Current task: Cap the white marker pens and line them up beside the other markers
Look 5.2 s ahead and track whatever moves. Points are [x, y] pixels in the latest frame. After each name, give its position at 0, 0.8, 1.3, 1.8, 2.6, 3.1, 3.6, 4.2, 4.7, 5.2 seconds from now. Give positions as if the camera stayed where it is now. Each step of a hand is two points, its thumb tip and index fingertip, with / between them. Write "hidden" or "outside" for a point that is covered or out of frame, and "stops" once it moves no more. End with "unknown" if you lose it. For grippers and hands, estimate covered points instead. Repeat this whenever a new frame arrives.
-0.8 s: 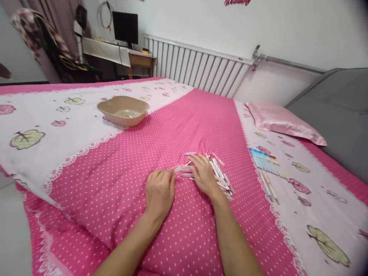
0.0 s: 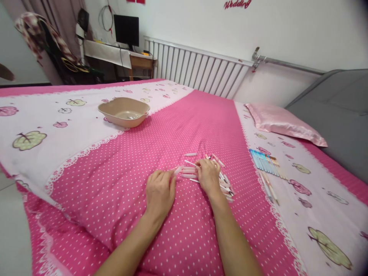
white marker pen: [192, 163] [205, 154] [184, 163] stops
translucent pink pen barrel: hidden hidden hidden hidden hidden hidden hidden [213, 165] [229, 161] [230, 167]
left hand: [174, 176]/[174, 173] [181, 180]/[182, 178] [183, 179]/[184, 176] [183, 178]/[183, 174] stops
right hand: [199, 166]/[195, 166] [204, 158]/[219, 139] [186, 166]/[185, 150] [224, 202]/[223, 169] [207, 176]/[211, 161] [216, 172]/[218, 164] [207, 190]/[205, 184] [208, 170]/[208, 167] [228, 157]/[228, 157] [228, 168]/[227, 167]

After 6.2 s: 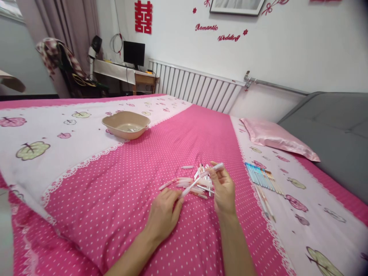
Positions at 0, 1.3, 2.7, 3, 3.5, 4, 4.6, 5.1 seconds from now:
translucent pink pen barrel: [214, 169] [202, 172] [202, 174] [201, 173] [201, 175] [201, 172] [200, 171] [204, 175]
right hand: [211, 169]/[212, 163] [196, 176]/[193, 168] [191, 183]/[193, 175] [197, 178]/[196, 163] [192, 181]/[194, 177] [194, 180]/[192, 168] [195, 181]/[194, 164] [191, 183]/[192, 169]

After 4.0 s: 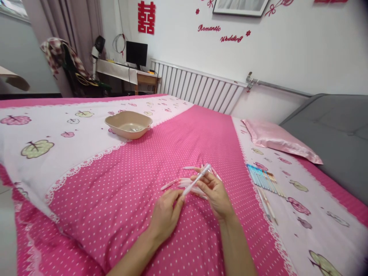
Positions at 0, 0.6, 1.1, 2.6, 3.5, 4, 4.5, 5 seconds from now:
white marker pen: [193, 183] [193, 182] [195, 185] [194, 186] [190, 189] [176, 182] [171, 176] [273, 195]
short translucent pen cap: [186, 192] [186, 191] [187, 193] [190, 196] [187, 199] [177, 192] [173, 186] [274, 206]
translucent pink pen barrel: [203, 172] [202, 172] [206, 176] [199, 175] [194, 178] [174, 165] [168, 162] [270, 178]
left hand: [183, 196]/[187, 198] [184, 196]/[187, 197] [186, 199]/[186, 199] [191, 200]/[197, 205] [192, 204]/[186, 209] [179, 188]/[184, 185] [174, 186]/[175, 182] [195, 228]/[194, 208]
right hand: [196, 181]/[195, 169] [198, 182]/[197, 165] [193, 184]/[194, 170] [192, 190]/[188, 173] [187, 194]/[184, 183] [182, 194]/[184, 179] [172, 194]/[175, 192] [272, 209]/[271, 206]

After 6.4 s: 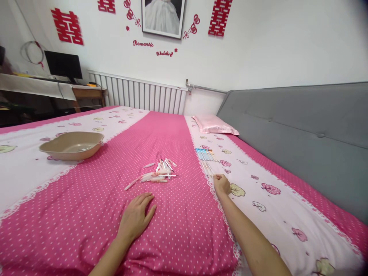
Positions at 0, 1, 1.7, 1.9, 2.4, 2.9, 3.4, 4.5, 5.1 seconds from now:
short translucent pen cap: [149, 166] [149, 166] [149, 166] [149, 166] [149, 166] [149, 166] [149, 166] [149, 163] [146, 179]
left hand: [155, 205]/[155, 197] [155, 204]/[155, 197] [154, 205]/[154, 197] [154, 205]/[154, 197] [154, 205]/[154, 197] [155, 205]/[155, 201] [156, 196]/[155, 200] [150, 193]/[153, 192] [149, 187]/[147, 185]
right hand: [216, 175]/[216, 177] [217, 174]/[215, 176] [215, 176]/[214, 175] [215, 175]/[214, 174] [213, 175]/[213, 172] [219, 177]/[224, 174] [213, 177]/[219, 171] [149, 164]/[150, 164] [145, 183]/[147, 182]

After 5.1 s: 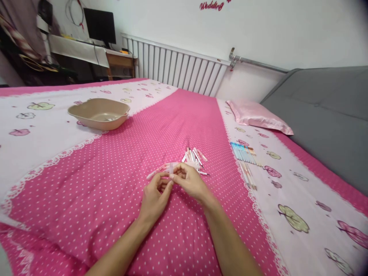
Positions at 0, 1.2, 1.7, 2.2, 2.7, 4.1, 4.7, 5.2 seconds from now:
short translucent pen cap: [171, 169] [175, 180] [179, 185] [179, 185] [178, 185] [174, 181] [167, 176] [169, 177]
white marker pen: [201, 172] [209, 151] [201, 153] [194, 156] [189, 159] [175, 173] [168, 168] [170, 170]
left hand: [173, 180]/[171, 176] [174, 187]/[174, 183] [175, 193]/[177, 188] [175, 193]/[176, 188] [174, 192]/[177, 188] [173, 190]/[174, 183] [168, 185]/[168, 180] [169, 186]/[169, 182]
right hand: [170, 175]/[172, 174] [208, 153]/[216, 138] [201, 157]/[213, 135] [194, 161]/[204, 138] [189, 163]/[196, 142] [180, 171]/[174, 161] [196, 172]/[193, 169] [192, 182]/[192, 177]

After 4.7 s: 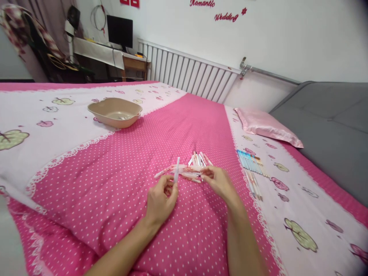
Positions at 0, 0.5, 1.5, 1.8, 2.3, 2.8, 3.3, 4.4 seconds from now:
short translucent pen cap: [176, 176] [177, 177] [182, 181] [182, 180] [182, 181] [182, 180] [183, 181] [185, 185]
white marker pen: [177, 168] [178, 170] [184, 173] [185, 172] [185, 173] [185, 173] [187, 171] [191, 177]
translucent pink pen barrel: hidden [195, 182] [210, 177] [209, 174] [203, 178] [204, 174] [209, 156] [204, 155]
left hand: [176, 185]/[176, 180] [177, 186]/[177, 182] [179, 188]/[180, 186] [180, 188]/[180, 184] [180, 188]/[180, 184] [180, 188]/[181, 184] [180, 190]/[181, 186] [182, 193]/[183, 189]
right hand: [203, 175]/[200, 172] [197, 184]/[197, 180] [216, 169]/[214, 172] [209, 174]/[209, 174] [204, 178]/[203, 177] [202, 179]/[200, 174] [208, 161]/[210, 149] [201, 163]/[212, 141]

